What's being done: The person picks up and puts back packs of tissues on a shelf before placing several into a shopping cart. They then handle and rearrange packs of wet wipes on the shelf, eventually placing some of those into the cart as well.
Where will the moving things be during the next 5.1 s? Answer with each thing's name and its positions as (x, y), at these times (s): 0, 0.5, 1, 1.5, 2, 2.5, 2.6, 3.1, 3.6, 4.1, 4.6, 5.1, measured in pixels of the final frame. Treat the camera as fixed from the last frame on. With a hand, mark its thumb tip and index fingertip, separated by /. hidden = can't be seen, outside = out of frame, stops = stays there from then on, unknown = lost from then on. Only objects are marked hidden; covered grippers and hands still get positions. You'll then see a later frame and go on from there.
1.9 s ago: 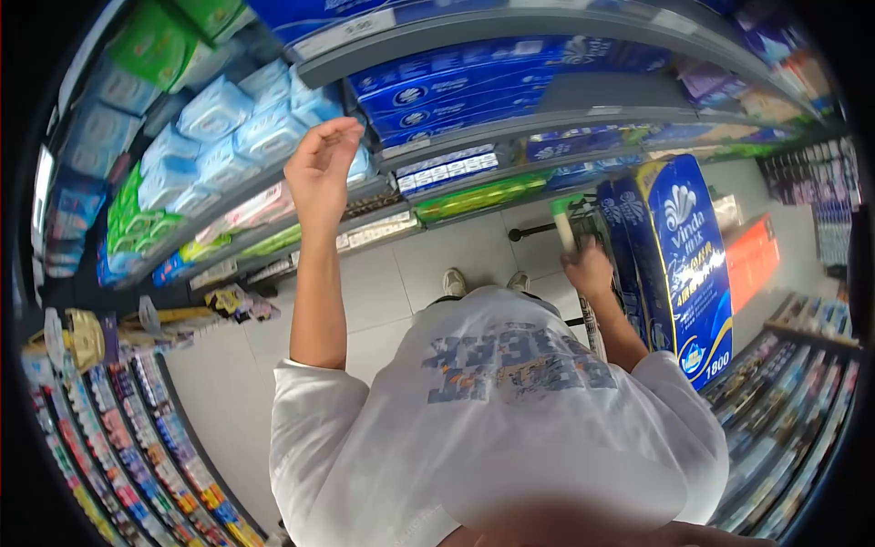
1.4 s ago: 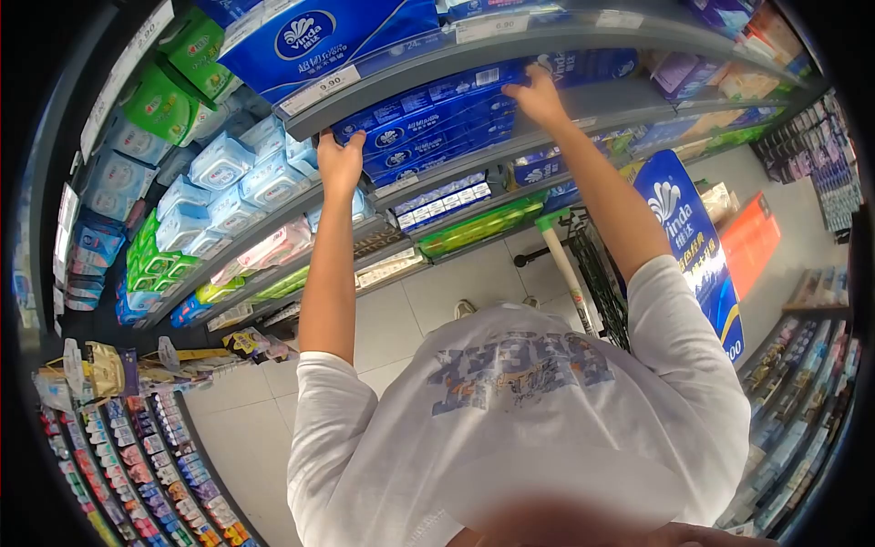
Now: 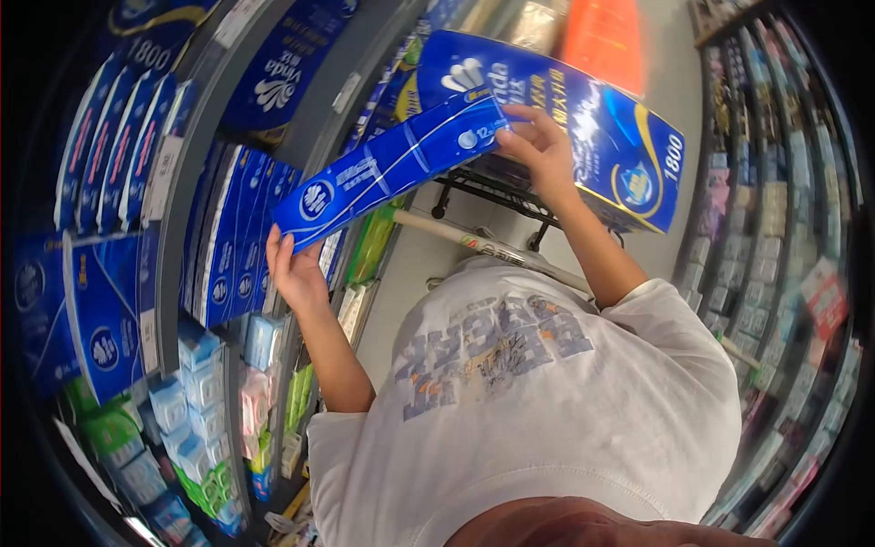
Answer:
long blue Vinda tissue pack: (390, 164) (496, 92) (444, 77) (452, 65) stops
long blue Vinda tissue pack: (238, 246) (238, 246) (238, 246) (238, 246) (230, 246) (244, 285) (247, 289) (279, 245) (501, 113) (500, 96) (502, 76) (504, 68)
left hand: (284, 239)/(278, 218) (423, 144)/(406, 136) (407, 151)/(385, 146) (255, 295)/(233, 302) (231, 319)/(212, 322) (227, 372)/(216, 371) (226, 376)/(217, 373) (220, 342)/(211, 328) (425, 194)/(385, 170) (460, 167)/(411, 158) (479, 167)/(415, 147) (306, 269)/(283, 266)
right hand: (500, 136)/(504, 111) (572, 56)/(581, 55) (502, 31)/(524, 21) (287, 161)/(284, 133) (257, 193)/(247, 163) (278, 216)/(269, 186) (284, 217)/(276, 188) (342, 193)/(340, 147) (604, 56)/(599, 53) (564, 43)/(567, 42) (547, 23)/(559, 18) (333, 111)/(326, 96)

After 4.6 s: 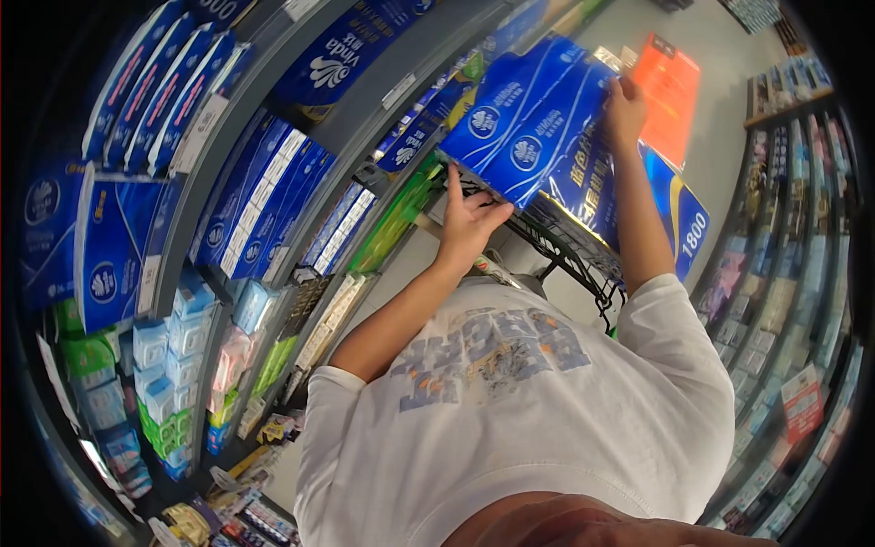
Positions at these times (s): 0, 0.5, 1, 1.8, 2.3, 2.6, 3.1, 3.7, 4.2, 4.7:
long blue Vinda tissue pack: (271, 202) (271, 202) (269, 211) (280, 241) (325, 206) (435, 180) (610, 217) (594, 156) (597, 148) (597, 148)
left hand: (508, 206)/(451, 167) (316, 253)/(295, 244) (250, 275)/(232, 273) (225, 309)/(219, 305) (234, 271)/(239, 257) (300, 227)/(311, 187) (549, 267)/(550, 251) (551, 212)/(548, 200) (379, 240)/(376, 228) (259, 279)/(242, 286)
right hand: (612, 78)/(624, 76) (384, 119)/(381, 101) (308, 173)/(315, 149) (337, 188)/(352, 164) (401, 167)/(425, 139) (570, 142)/(584, 137) (686, 165)/(683, 170) (646, 98)/(657, 101) (508, 109)/(510, 93) (325, 174)/(328, 136)

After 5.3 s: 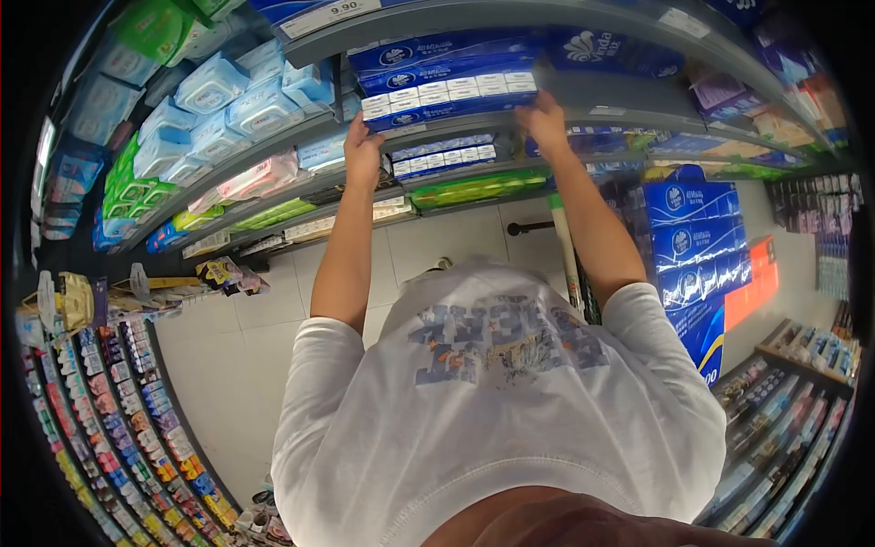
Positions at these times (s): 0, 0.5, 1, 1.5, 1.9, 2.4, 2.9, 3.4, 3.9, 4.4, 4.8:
long blue Vinda tissue pack: (450, 103) (470, 127) (463, 161) (584, 197) (700, 333) (708, 328) (708, 315) (716, 316) stops
left hand: (382, 137)/(366, 111) (372, 148)/(355, 124) (348, 144)/(368, 132) (424, 112)/(457, 107) (651, 297)/(649, 284) (667, 340)/(665, 336) (666, 335)/(659, 327) (508, 188)/(505, 179) (386, 116)/(384, 111) (371, 38)/(351, 27) (363, 43)/(344, 31)
right hand: (518, 108)/(531, 92) (565, 124)/(576, 114) (559, 165)/(571, 149) (665, 245)/(684, 222) (745, 364)/(744, 354) (751, 318)/(750, 316) (752, 300)/(755, 302) (762, 292)/(763, 282) (583, 110)/(579, 105) (518, 25)/(536, 8) (527, 29)/(537, 18)

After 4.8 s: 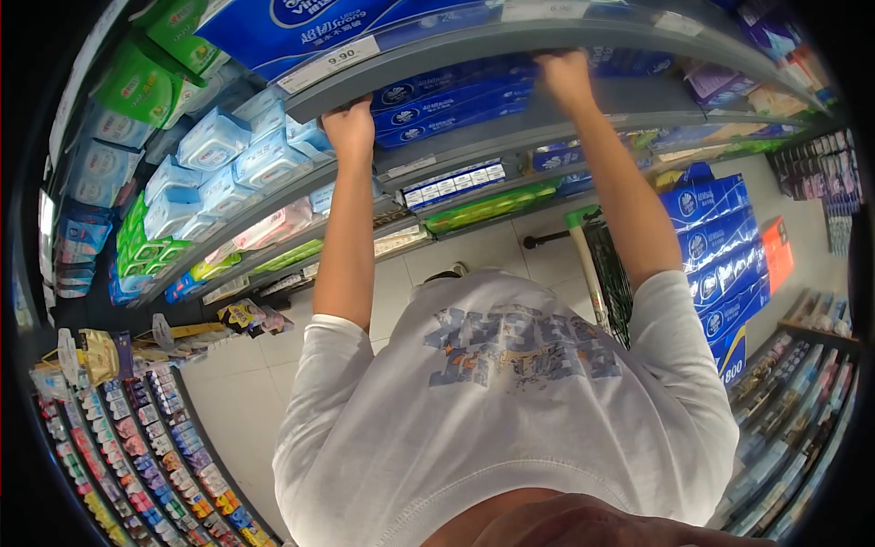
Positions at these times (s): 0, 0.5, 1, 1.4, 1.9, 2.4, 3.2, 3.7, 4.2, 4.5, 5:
long blue Vinda tissue pack: (451, 81) (528, 135) (673, 210) (736, 369) (722, 363) (730, 346) (746, 345) stops
long blue Vinda tissue pack: (451, 105) (451, 105) (451, 105) (451, 105) (451, 105) (451, 105) (451, 105) (447, 102) (482, 99) (625, 128) (757, 258)
left hand: (363, 85)/(341, 73) (426, 170)/(405, 153) (575, 193)/(565, 155) (714, 374)/(713, 345) (694, 382)/(681, 383) (680, 372)/(677, 370) (412, 138)/(359, 118) (388, 114)/(353, 96) (392, 118)/(366, 105) (528, 112)/(510, 90) (736, 212)/(736, 181)
right hand: (526, 52)/(534, 38) (617, 165)/(637, 146) (739, 270)/(764, 257) (778, 389)/(781, 389) (761, 355)/(767, 357) (772, 333)/(779, 333) (640, 107)/(643, 91) (518, 72)/(533, 58) (575, 104)/(598, 84) (702, 176)/(727, 161) (769, 318)/(775, 315)

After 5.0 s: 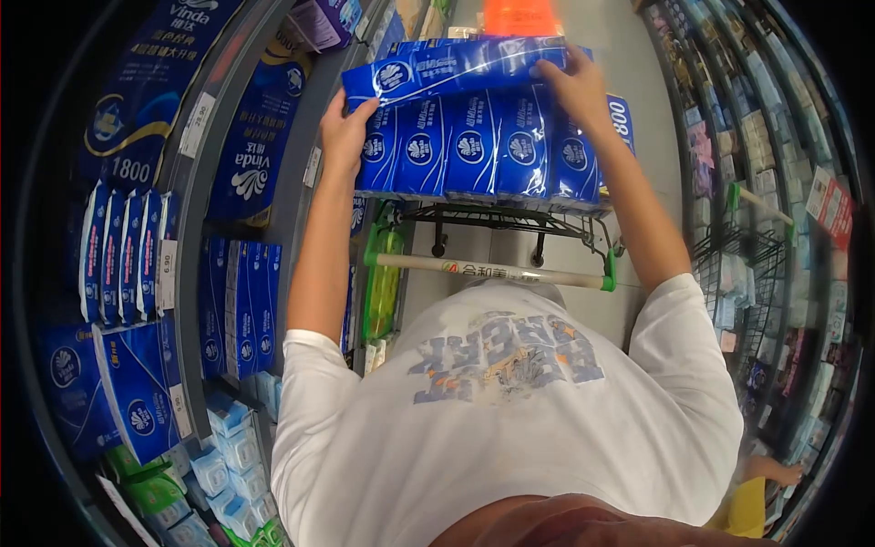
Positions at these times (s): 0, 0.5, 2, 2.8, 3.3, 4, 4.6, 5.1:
long blue Vinda tissue pack: (458, 67) (484, 54) stops
long blue Vinda tissue pack: (250, 308) (250, 308) (250, 308) (250, 308) (250, 308) (250, 308) (253, 306) (259, 282)
left hand: (377, 100)/(356, 83) (407, 74)/(381, 59) unknown
right hand: (540, 65)/(550, 49) (564, 70)/(578, 54) unknown

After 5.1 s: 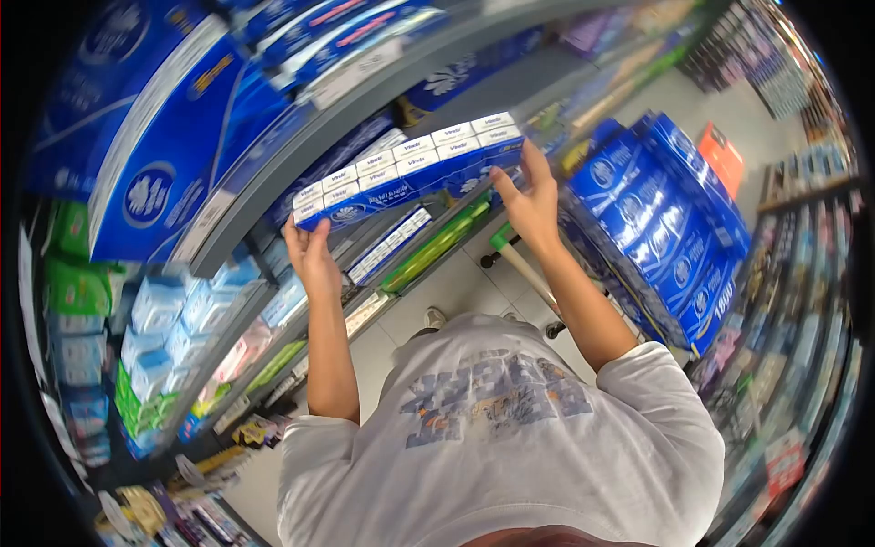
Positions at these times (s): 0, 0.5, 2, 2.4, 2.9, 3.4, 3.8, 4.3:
long blue Vinda tissue pack: (407, 174) (597, 212) (685, 204) stops
long blue Vinda tissue pack: (366, 153) (366, 153) (366, 153) (366, 153) (339, 192) (348, 190) (419, 173) (626, 203)
left hand: (320, 221)/(301, 204) (483, 139)/(486, 152) (415, 238)/(405, 225) (323, 255)/(299, 247) (310, 239)/(283, 236) (309, 246)/(287, 231) (317, 201)/(318, 199) (508, 150)/(505, 138)
right hand: (493, 173)/(514, 135) (668, 257)/(699, 239) (691, 276)/(698, 263) (510, 210)/(509, 195) (386, 159)/(400, 126) (415, 155)/(424, 129) (507, 158)/(529, 125) (685, 252)/(704, 233)

